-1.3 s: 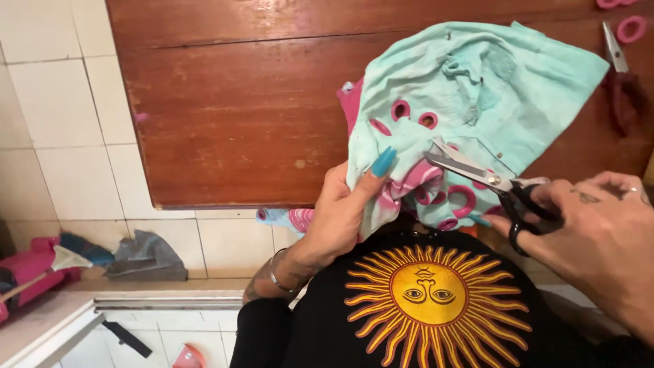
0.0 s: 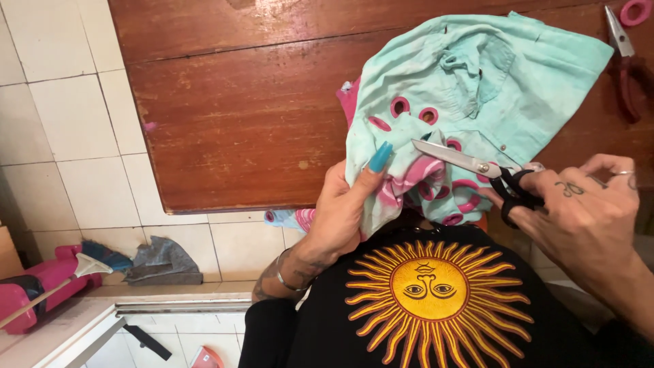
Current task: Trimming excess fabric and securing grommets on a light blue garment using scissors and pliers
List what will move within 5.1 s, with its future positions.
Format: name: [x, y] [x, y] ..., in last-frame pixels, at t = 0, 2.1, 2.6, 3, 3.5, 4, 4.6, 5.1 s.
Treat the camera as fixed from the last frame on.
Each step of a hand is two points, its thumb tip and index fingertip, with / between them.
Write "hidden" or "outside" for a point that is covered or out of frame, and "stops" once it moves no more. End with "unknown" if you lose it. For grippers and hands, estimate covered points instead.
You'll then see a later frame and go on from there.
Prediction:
light blue garment with pink grommets: [460, 112] [436, 114] [437, 112] [416, 121] [422, 115] [423, 116] [423, 152] [516, 234]
black-handled scissors: [488, 171] [650, 92] stops
left hand: [383, 160]/[401, 149] [331, 142]/[335, 147] [343, 138]/[348, 144] [339, 147]/[329, 165] [322, 156]/[325, 172] [353, 178]/[332, 164] [334, 199]/[324, 198] [423, 325]/[425, 332]

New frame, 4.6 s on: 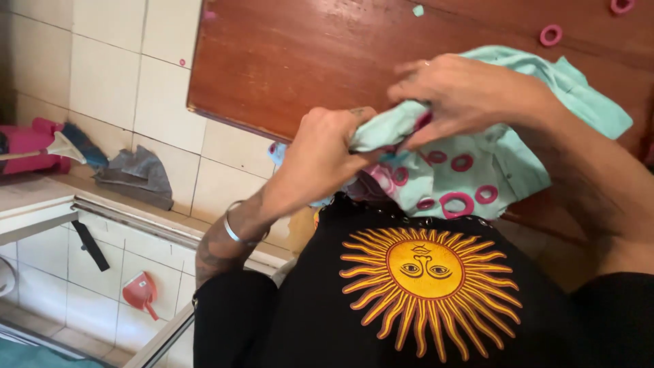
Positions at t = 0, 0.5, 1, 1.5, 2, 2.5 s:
light blue garment with pink grommets: [480, 138] [589, 198] [581, 176] [555, 147] [567, 137] [560, 138]
pink plastic grommet: hidden hidden [516, 174] [522, 152] [529, 148] [538, 156]
left hand: [380, 151]/[372, 145] [476, 247]/[480, 251] [502, 177]/[494, 166] [491, 140]/[484, 150] [513, 157]/[494, 152] [524, 154]/[502, 151]
right hand: [409, 153]/[401, 110] [530, 289]/[511, 274] [547, 256]/[531, 240] [535, 207]/[526, 214] [555, 203]/[528, 187] [485, 245]/[508, 218]

